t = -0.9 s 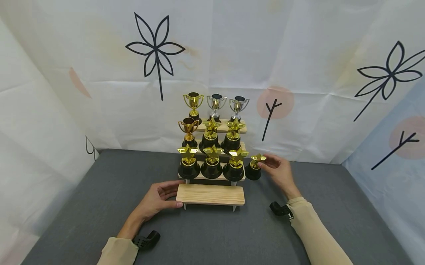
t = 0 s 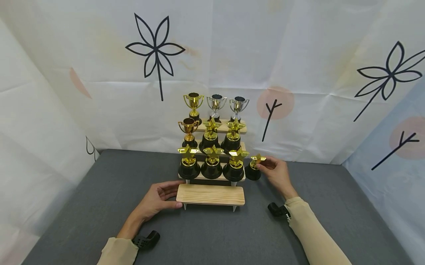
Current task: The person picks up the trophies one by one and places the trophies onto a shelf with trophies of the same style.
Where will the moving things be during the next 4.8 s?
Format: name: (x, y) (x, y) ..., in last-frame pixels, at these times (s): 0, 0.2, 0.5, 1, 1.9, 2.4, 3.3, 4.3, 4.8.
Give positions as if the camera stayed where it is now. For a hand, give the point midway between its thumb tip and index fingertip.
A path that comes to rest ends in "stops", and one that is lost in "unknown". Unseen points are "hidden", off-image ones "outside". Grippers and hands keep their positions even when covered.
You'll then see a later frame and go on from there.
gold star trophy with black base: (254, 168) (254, 168) (254, 168) (254, 168) (267, 181) (242, 190) (198, 193) (189, 191) (188, 191)
right hand: (258, 163) (257, 162) (258, 160) (259, 160) (275, 171) (250, 182) (201, 184) (190, 183) (189, 182)

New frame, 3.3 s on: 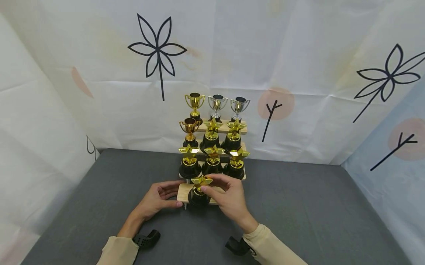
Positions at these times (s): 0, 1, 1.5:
gold star trophy with black base: (199, 192) (190, 191) (189, 190)
right hand: (202, 184) (191, 182) (190, 181)

